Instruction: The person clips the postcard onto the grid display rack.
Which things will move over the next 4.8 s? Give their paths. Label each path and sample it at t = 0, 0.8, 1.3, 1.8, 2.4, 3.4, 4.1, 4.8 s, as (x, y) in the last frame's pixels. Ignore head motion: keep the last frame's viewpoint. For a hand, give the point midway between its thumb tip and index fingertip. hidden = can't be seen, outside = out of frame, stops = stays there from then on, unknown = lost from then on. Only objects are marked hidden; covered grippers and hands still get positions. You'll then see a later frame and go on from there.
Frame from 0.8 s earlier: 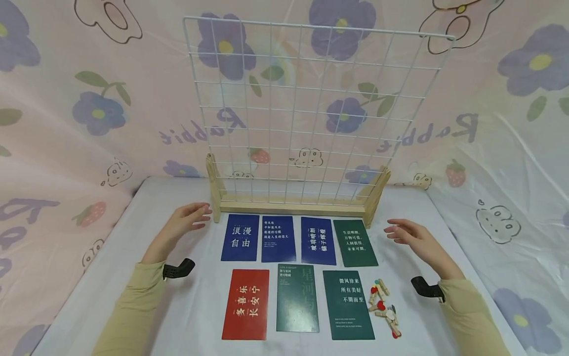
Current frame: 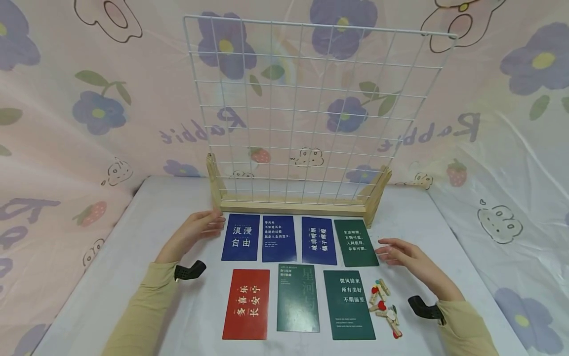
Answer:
left hand: (221, 216) (228, 223) (230, 227) (232, 229) (235, 229) (233, 229) stops
right hand: (386, 246) (382, 252) (381, 255) (382, 255) (383, 255) (383, 257) (384, 255) (385, 268)

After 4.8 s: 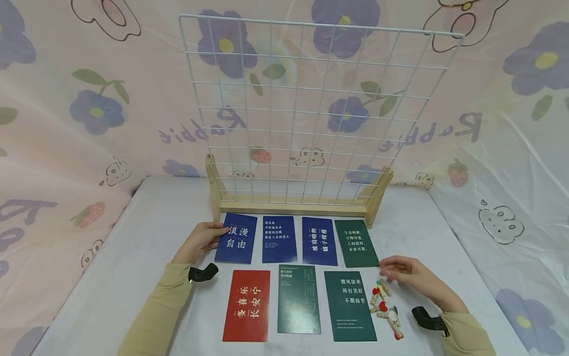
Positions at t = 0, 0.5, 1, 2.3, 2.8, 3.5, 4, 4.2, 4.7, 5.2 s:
blue postcard with four large characters: (236, 238) (237, 238) (236, 238) (236, 236) (236, 236) (236, 234) (235, 229) (235, 227) (242, 224) (243, 220)
wooden clip with teal heart: (384, 288) (384, 288) (384, 288) (387, 282) (386, 282) (385, 281) (382, 269) (382, 264) (373, 243) (357, 226)
left hand: (229, 230) (229, 230) (229, 229) (227, 227) (227, 227) (227, 225) (226, 220) (227, 218) (230, 215) (232, 211)
right hand: (386, 269) (387, 279) (386, 283) (386, 276) (384, 280) (385, 277) (384, 265) (384, 259) (377, 238) (360, 220)

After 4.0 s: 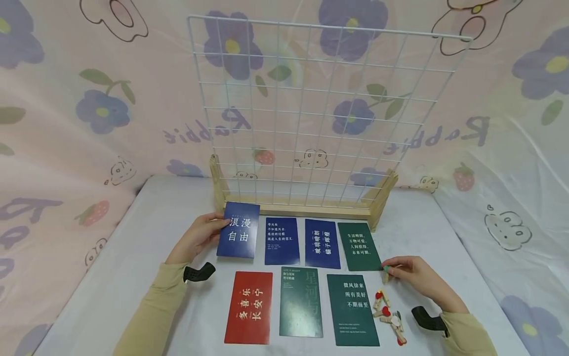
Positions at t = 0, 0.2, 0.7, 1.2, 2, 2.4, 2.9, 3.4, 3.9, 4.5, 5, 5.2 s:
blue postcard with four large characters: (238, 229) (238, 228) (245, 225) (246, 221) (251, 205) (253, 195) (252, 185) (250, 168) (244, 151) (237, 122) (235, 106) (236, 104)
wooden clip with teal heart: (386, 273) (386, 267) (376, 246) (361, 229) (328, 208) (315, 199) (305, 183) (296, 162) (286, 140) (268, 102) (259, 75) (257, 74)
left hand: (230, 220) (230, 218) (234, 216) (235, 211) (238, 196) (238, 187) (236, 177) (234, 160) (228, 141) (219, 110) (217, 94) (218, 92)
right hand: (388, 269) (388, 263) (381, 241) (364, 223) (332, 204) (318, 195) (307, 179) (299, 157) (289, 133) (271, 92) (263, 64) (261, 63)

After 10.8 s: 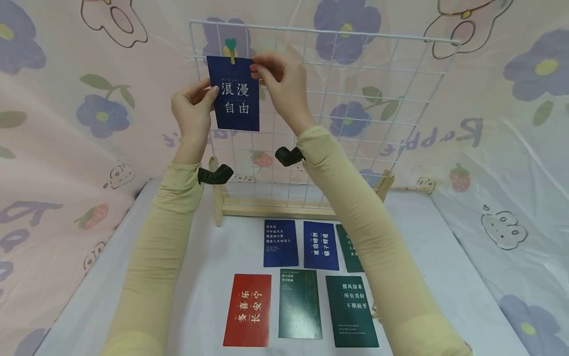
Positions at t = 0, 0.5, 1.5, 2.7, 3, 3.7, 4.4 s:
left hand: (216, 81) (207, 88) (229, 146) (254, 205) (259, 213) (262, 220) (266, 224)
right hand: (255, 61) (274, 82) (317, 136) (370, 208) (375, 229) (380, 254) (384, 264)

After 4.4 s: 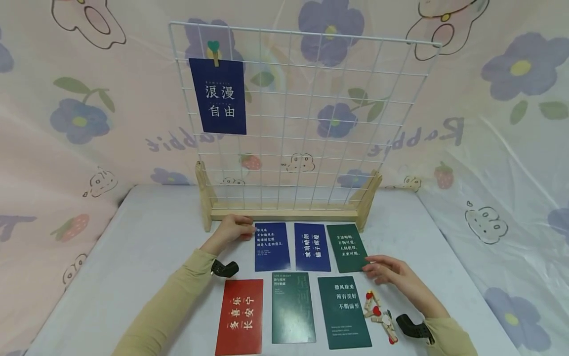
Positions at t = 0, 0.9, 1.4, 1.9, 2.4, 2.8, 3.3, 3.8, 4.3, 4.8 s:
right hand: (374, 264) (374, 267) (373, 268) (374, 268) (379, 270) (380, 283) (376, 289) stops

